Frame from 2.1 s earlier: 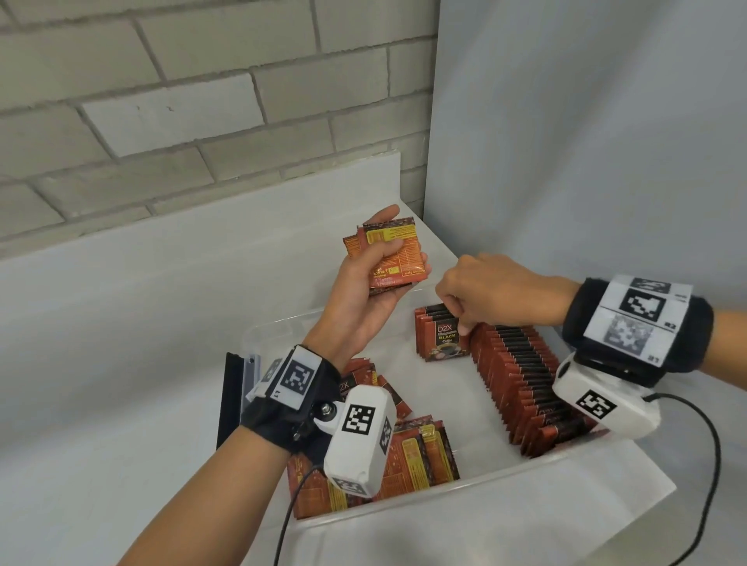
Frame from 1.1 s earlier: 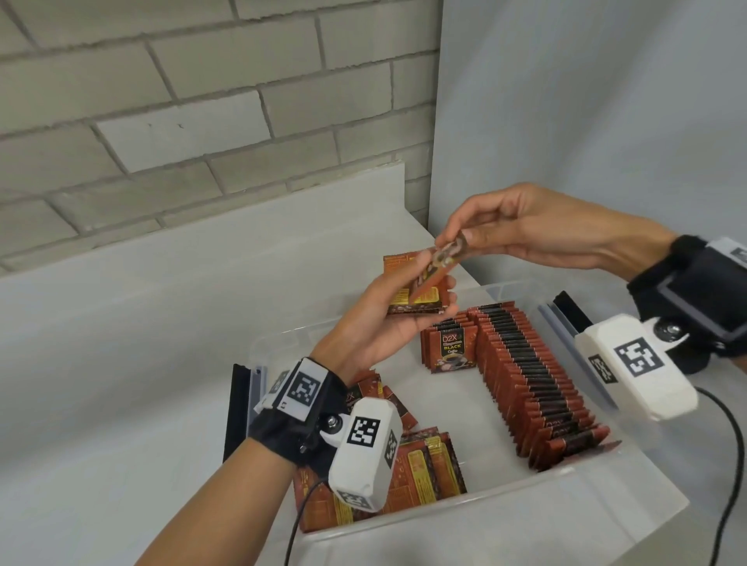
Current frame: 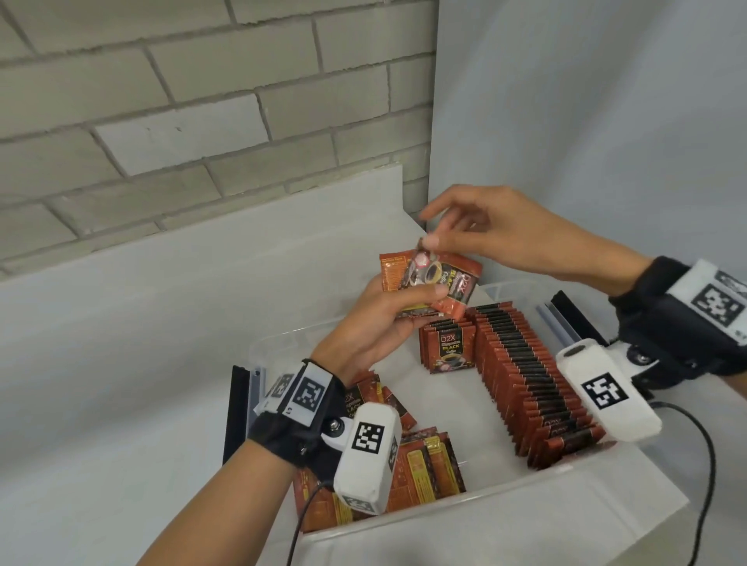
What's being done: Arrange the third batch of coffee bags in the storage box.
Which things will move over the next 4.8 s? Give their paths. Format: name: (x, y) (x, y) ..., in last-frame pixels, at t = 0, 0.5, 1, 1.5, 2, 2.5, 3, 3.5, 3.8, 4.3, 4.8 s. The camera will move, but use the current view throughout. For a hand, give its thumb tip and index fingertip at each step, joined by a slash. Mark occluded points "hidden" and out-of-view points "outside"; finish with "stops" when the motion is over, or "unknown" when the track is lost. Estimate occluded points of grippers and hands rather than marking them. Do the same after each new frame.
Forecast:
small stack of red coffee bags: (399, 273) (380, 262) (385, 270) (391, 271) (396, 268) (398, 283) (399, 269) (383, 260) (394, 265) (398, 273) (398, 273)
red and black coffee bag: (442, 281) (435, 256) (447, 345) (454, 352) stops
red and black coffee bag: hidden hidden (389, 273) (393, 272) (401, 270) (421, 251) (434, 295) (431, 271) (444, 270) (447, 279) (446, 279)
left hand: (446, 293)/(449, 266) (412, 251)/(422, 241) (385, 246)/(403, 245) (394, 255)/(407, 243) (413, 257)/(419, 246) (353, 227)/(431, 250) (429, 269)/(440, 260) (418, 259)/(424, 247) (431, 277)/(436, 256) (440, 294)/(444, 267) (439, 294)/(443, 264)
right hand: (426, 240)/(419, 223) (463, 273)/(465, 268) (449, 327)/(452, 328) (455, 340)/(462, 341) (436, 294)/(431, 290) (449, 255)/(447, 249) (452, 277)/(439, 265) (451, 289)/(450, 291) (462, 248)/(457, 252) (452, 258)/(452, 278) (450, 258)/(447, 276)

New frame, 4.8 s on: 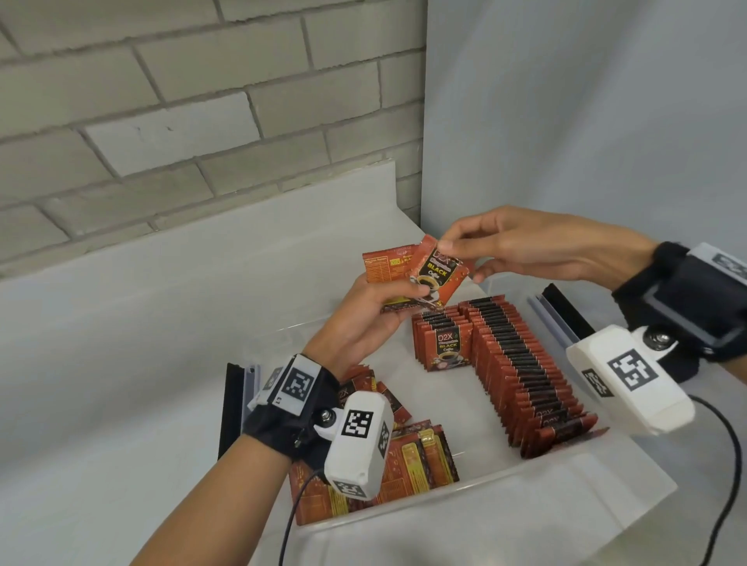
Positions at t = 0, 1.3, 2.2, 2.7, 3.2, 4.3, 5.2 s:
small stack of red coffee bags: (390, 268) (389, 270) (426, 270) (421, 247) (443, 336) (445, 346) (447, 345)
red and black coffee bag: (435, 273) (447, 350) (457, 358) (457, 358) (457, 358) hidden hidden
left hand: (431, 289)/(434, 259) (398, 260)/(407, 253) (387, 233)/(432, 250) (402, 253)/(399, 251) (407, 352)/(411, 340) (425, 374)/(442, 352) (438, 370)/(452, 347)
right hand: (440, 252)/(438, 270) (455, 340)/(450, 329) (442, 259)/(427, 243) (452, 255)/(443, 253) (450, 321)/(446, 321) (455, 379)/(465, 379) (462, 359)/(454, 361)

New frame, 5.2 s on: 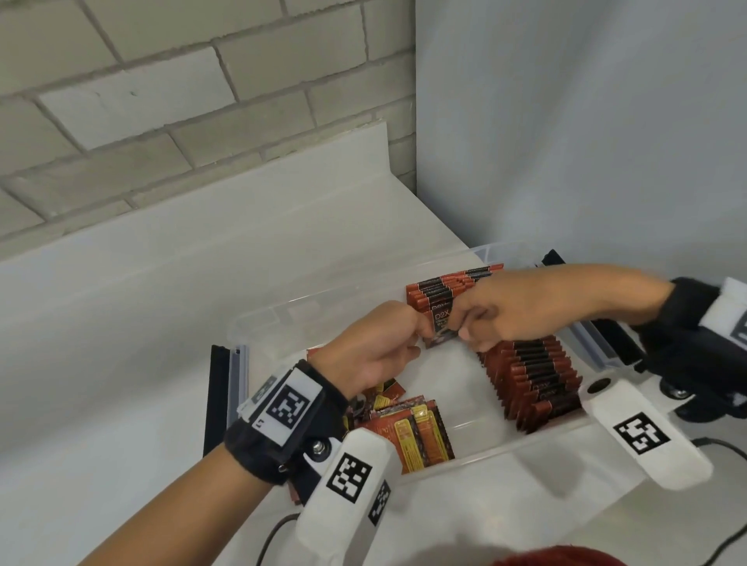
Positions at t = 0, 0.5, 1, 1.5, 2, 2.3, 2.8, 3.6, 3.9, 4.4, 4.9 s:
small stack of red coffee bags: (440, 319) (443, 321) (443, 321) (444, 323) (443, 325) (441, 331) (445, 329) (442, 346) (436, 331) (437, 325) (437, 324)
left hand: (431, 345)/(445, 321) (430, 349)/(438, 324) (431, 342)/(447, 313) (424, 348)/(440, 320) (425, 345)/(444, 322) (421, 340)/(443, 317) (424, 345)/(442, 315) (414, 346)/(429, 322) (418, 349)/(442, 318) (420, 348)/(435, 322) (421, 350)/(434, 317)
right hand: (455, 334)/(447, 335) (513, 270)/(505, 283) (507, 275)/(495, 293) (459, 295)/(445, 305) (445, 315)/(448, 297) (445, 306)/(442, 299) (437, 287)/(429, 282) (446, 318)/(445, 325) (468, 355)/(471, 356) (462, 349)/(478, 358) (465, 345)/(469, 350)

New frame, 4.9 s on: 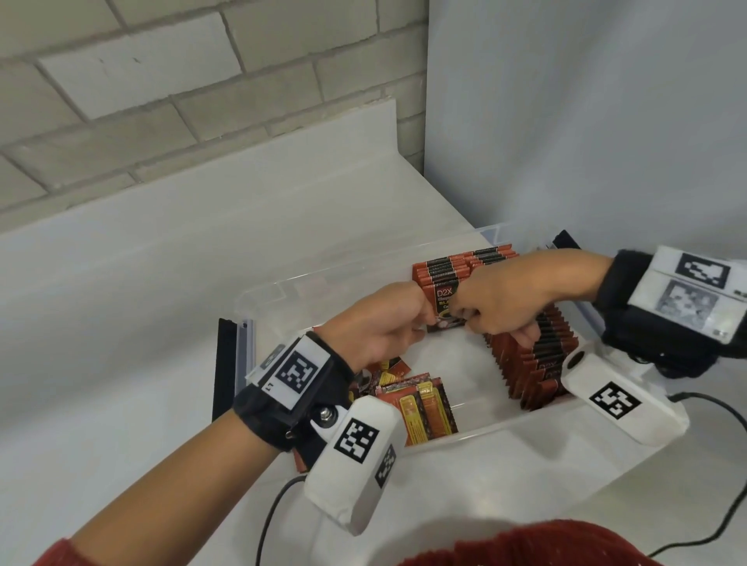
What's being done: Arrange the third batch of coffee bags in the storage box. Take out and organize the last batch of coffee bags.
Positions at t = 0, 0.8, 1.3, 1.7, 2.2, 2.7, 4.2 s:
thick bunch of red coffee bags: (418, 410) (418, 410) (418, 410) (391, 420) (396, 391) (401, 338) (440, 259)
left hand: (428, 329)/(442, 295) (423, 330)/(440, 296) (375, 383)/(390, 356) (321, 435)/(354, 415) (332, 414)/(339, 412) (412, 301)/(438, 293) (437, 267)/(435, 216)
right hand: (472, 324)/(476, 330) (467, 325)/(467, 320) (415, 406)/(406, 371) (401, 414)/(413, 380) (403, 375)/(411, 368) (414, 284)/(385, 294) (457, 295)/(462, 236)

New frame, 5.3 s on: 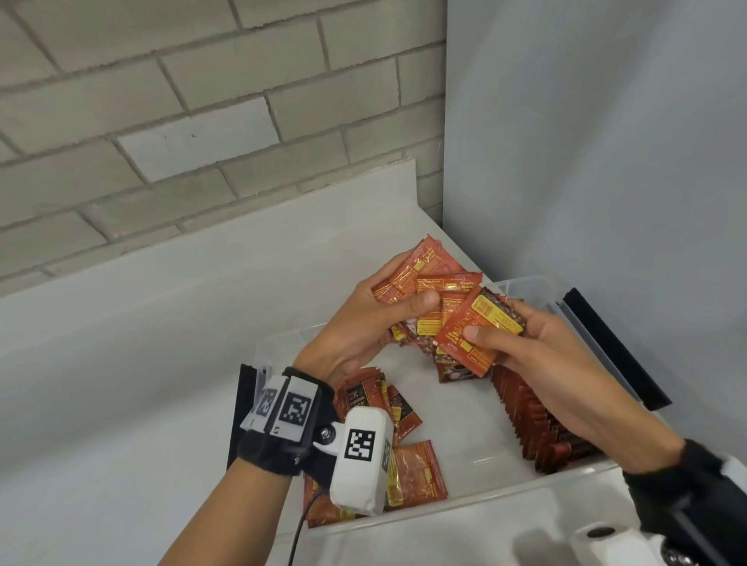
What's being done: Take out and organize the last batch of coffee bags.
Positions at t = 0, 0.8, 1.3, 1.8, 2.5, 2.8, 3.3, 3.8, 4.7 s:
thick bunch of red coffee bags: (446, 307) (445, 318) (441, 337) (449, 327) (456, 311) (459, 312) (464, 319) (467, 346) (451, 359)
left hand: (436, 293)/(435, 253) (415, 275)/(439, 286) (437, 296)/(446, 303) (424, 285)/(453, 297) (435, 288)/(442, 316) (472, 311)/(489, 300) (469, 344)/(497, 339) (488, 367)/(510, 345) (451, 271)/(500, 339)
right hand: (467, 331)/(461, 301) (463, 343)/(467, 289) (447, 370)/(454, 330) (463, 339)/(458, 307) (477, 320)/(475, 290) (469, 327)/(457, 289) (450, 336)/(514, 253) (426, 410)/(423, 318) (429, 409)/(440, 288)

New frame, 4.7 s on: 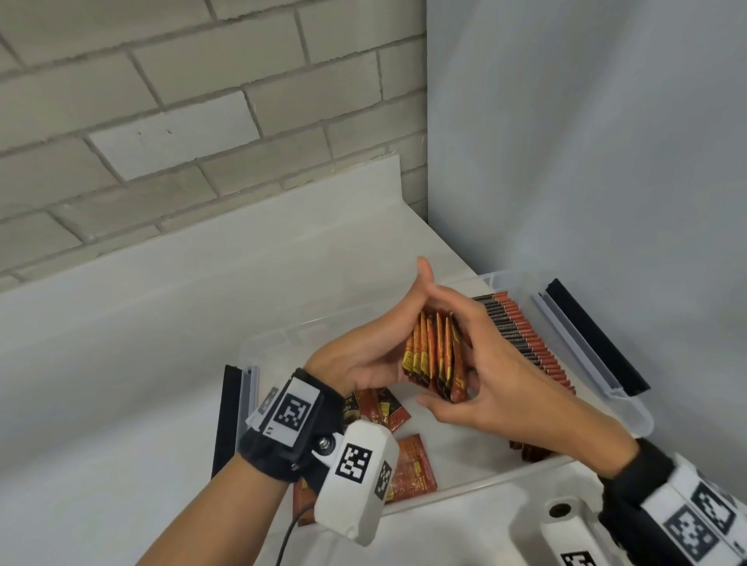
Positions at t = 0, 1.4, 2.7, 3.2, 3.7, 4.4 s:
thick bunch of red coffee bags: (437, 352) (417, 306) (408, 289) (376, 271) (372, 275) (405, 298)
red and black coffee bag: hidden (439, 309) (446, 282) (435, 315) (429, 368) (442, 376)
red and black coffee bag: hidden hidden hidden (382, 266) (376, 269) (409, 295)
left hand: (434, 264)/(484, 332) (436, 297)/(452, 268) (441, 303)/(440, 248) (399, 259)/(405, 245) (388, 253)/(396, 250) (427, 285)/(432, 283)
right hand: (415, 403)/(424, 281) (464, 310)/(453, 291) (468, 303)/(473, 274) (471, 307)/(470, 301) (460, 348)/(456, 336) (481, 336)/(460, 310)

